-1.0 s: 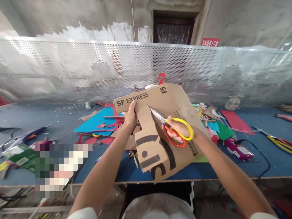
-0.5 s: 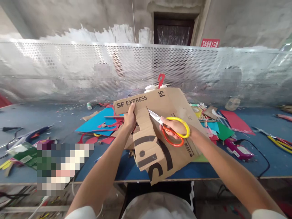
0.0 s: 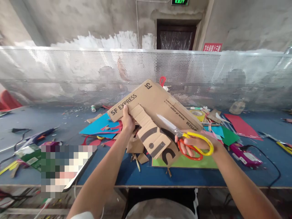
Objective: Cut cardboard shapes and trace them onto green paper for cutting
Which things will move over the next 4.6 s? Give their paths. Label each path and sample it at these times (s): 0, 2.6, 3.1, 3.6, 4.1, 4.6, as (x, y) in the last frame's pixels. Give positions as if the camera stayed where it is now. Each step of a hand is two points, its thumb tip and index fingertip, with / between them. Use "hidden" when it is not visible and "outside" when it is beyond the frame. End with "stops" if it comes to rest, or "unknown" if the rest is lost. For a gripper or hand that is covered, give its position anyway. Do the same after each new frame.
large SF Express cardboard sheet: (157, 109) (143, 87) (148, 88) (148, 89) (151, 92) (151, 90)
scissors with yellow and orange handles: hidden (178, 123) (173, 124) (173, 127) (172, 127) (170, 127)
left hand: (126, 105)/(129, 104) (140, 110)/(138, 109) (143, 111)/(141, 110) stops

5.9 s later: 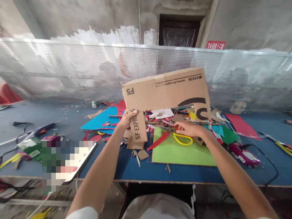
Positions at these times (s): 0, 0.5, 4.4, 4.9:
large SF Express cardboard sheet: (167, 96) (168, 110) (108, 119) (108, 119)
small cardboard strip with black print: (199, 139) hidden (195, 130) (195, 122)
left hand: (137, 111)/(137, 108) (136, 119)/(140, 113) unknown
right hand: (176, 131)/(175, 128) (210, 99)/(202, 97) (182, 118)/(183, 117) (185, 106)/(186, 106)

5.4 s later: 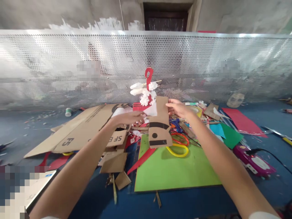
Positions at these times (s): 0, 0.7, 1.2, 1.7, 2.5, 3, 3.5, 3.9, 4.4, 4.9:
scissors with yellow and orange handles: (176, 145) (169, 144) (169, 128) (163, 127) (158, 129) (157, 128) (158, 129) (159, 129) (162, 131) (161, 133)
small cardboard strip with black print: (160, 123) (144, 122) (140, 117) (143, 119) (144, 121) (145, 123) (148, 123) (149, 124) (152, 125) (156, 127)
left hand: (144, 122)/(147, 120) (147, 110)/(147, 109) (140, 105)/(139, 102) (139, 102)/(139, 101) (142, 103)/(143, 103) (144, 104)/(145, 105) (144, 102)/(146, 103) (145, 102)/(147, 103) (148, 103)/(149, 106) (151, 105)/(152, 108)
right hand: (164, 105)/(166, 104) (170, 147)/(163, 135) (169, 133)/(169, 126) (164, 128)/(162, 125) (155, 132)/(157, 126) (155, 130)/(157, 131) (156, 132)/(160, 134) (157, 139)/(156, 132) (158, 141)/(155, 130) (159, 121)/(154, 128)

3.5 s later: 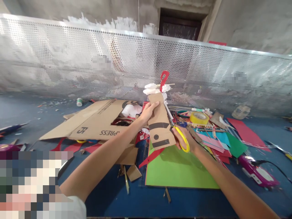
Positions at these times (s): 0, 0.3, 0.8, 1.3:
scissors with yellow and orange handles: (176, 129) (176, 129) (178, 131) (181, 132)
small cardboard strip with black print: (160, 123) (161, 123) (164, 125) (168, 127)
left hand: (160, 102)/(160, 104) (161, 102)/(161, 103) (164, 104)/(163, 107) (166, 106)/(166, 109)
right hand: (169, 131)/(172, 135) (169, 139)/(167, 132) (170, 141)/(166, 130) (175, 122)/(166, 127)

